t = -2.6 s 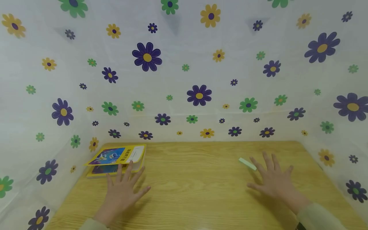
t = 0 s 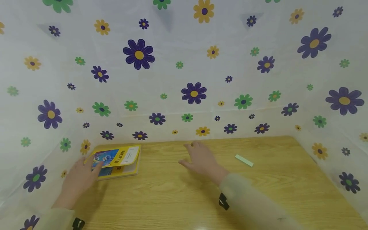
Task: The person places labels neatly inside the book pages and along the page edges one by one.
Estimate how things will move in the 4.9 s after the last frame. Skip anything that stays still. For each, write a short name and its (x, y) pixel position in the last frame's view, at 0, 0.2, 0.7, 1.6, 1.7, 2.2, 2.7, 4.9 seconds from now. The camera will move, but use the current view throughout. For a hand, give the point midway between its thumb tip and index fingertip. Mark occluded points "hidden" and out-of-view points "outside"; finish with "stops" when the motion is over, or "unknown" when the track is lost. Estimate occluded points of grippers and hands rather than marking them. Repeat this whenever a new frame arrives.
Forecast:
yellow illustrated book: (113, 160) (113, 160) (113, 160) (113, 162) (113, 162) (113, 162) (113, 162) (136, 169)
left hand: (97, 155) (95, 154) (87, 158) (89, 172) (90, 172) (91, 174) (91, 175) unknown
right hand: (177, 151) (170, 151) (158, 156) (142, 162) (141, 162) (138, 165) (135, 165) (159, 163)

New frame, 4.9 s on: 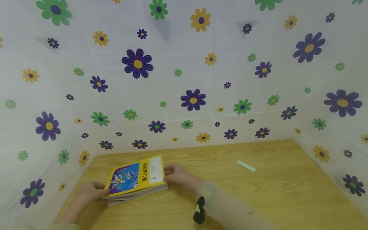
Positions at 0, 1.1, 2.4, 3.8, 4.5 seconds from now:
yellow illustrated book: (136, 178) (169, 178) (189, 186) stops
right hand: (159, 171) (189, 168) (208, 174) (209, 177) (210, 174)

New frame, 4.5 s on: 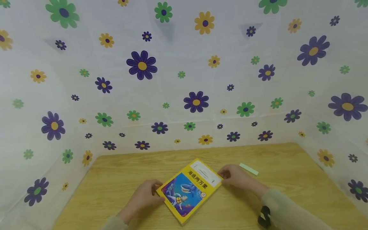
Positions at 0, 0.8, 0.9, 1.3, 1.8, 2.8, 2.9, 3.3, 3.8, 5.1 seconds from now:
left hand: (160, 187) (162, 198) (163, 199) (165, 204) (169, 208) (175, 202) (177, 201) (188, 194) (198, 195) unknown
right hand: (212, 176) (210, 169) (210, 168) (209, 165) (206, 162) (203, 161) (203, 161) (204, 161) (203, 161) (213, 171)

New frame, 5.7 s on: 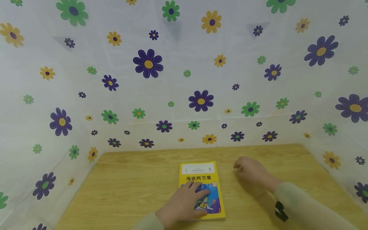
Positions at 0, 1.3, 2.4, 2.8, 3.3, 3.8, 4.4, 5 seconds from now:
pale green label pad: (253, 169) (253, 169) (251, 171) (251, 174) (245, 179) (243, 182) stops
right hand: (226, 167) (240, 166) (241, 168) (239, 170) (234, 175) (231, 176) stops

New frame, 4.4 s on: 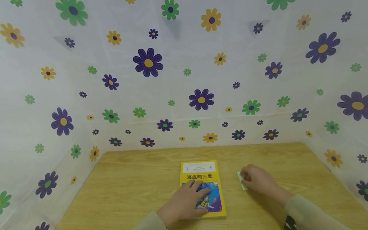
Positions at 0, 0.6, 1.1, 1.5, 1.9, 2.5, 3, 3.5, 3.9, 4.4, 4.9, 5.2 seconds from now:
left hand: (204, 195) (204, 195) (203, 195) (201, 200) (200, 204) (197, 204) (196, 203) (194, 199) (192, 193) (191, 192) (189, 184) (184, 180)
right hand: (232, 176) (232, 177) (228, 176) (223, 179) (220, 181) (216, 185) (214, 185) (212, 179) (210, 172) (205, 167) (198, 165) (194, 163)

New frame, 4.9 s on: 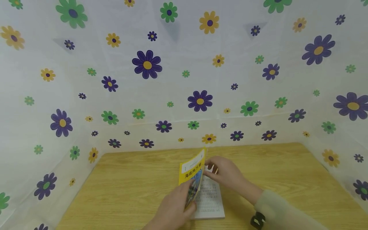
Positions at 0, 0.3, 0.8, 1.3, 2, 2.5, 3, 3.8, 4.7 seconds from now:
yellow illustrated book: (197, 187) (195, 187) (193, 187) (189, 187) (186, 188) (184, 188) stops
left hand: (188, 185) (184, 181) (179, 176) (171, 181) (160, 185) (157, 187) (158, 190) (162, 193) (163, 194)
right hand: (198, 166) (193, 164) (187, 166) (183, 171) (192, 177) (195, 181) (198, 184) (200, 189) (201, 190)

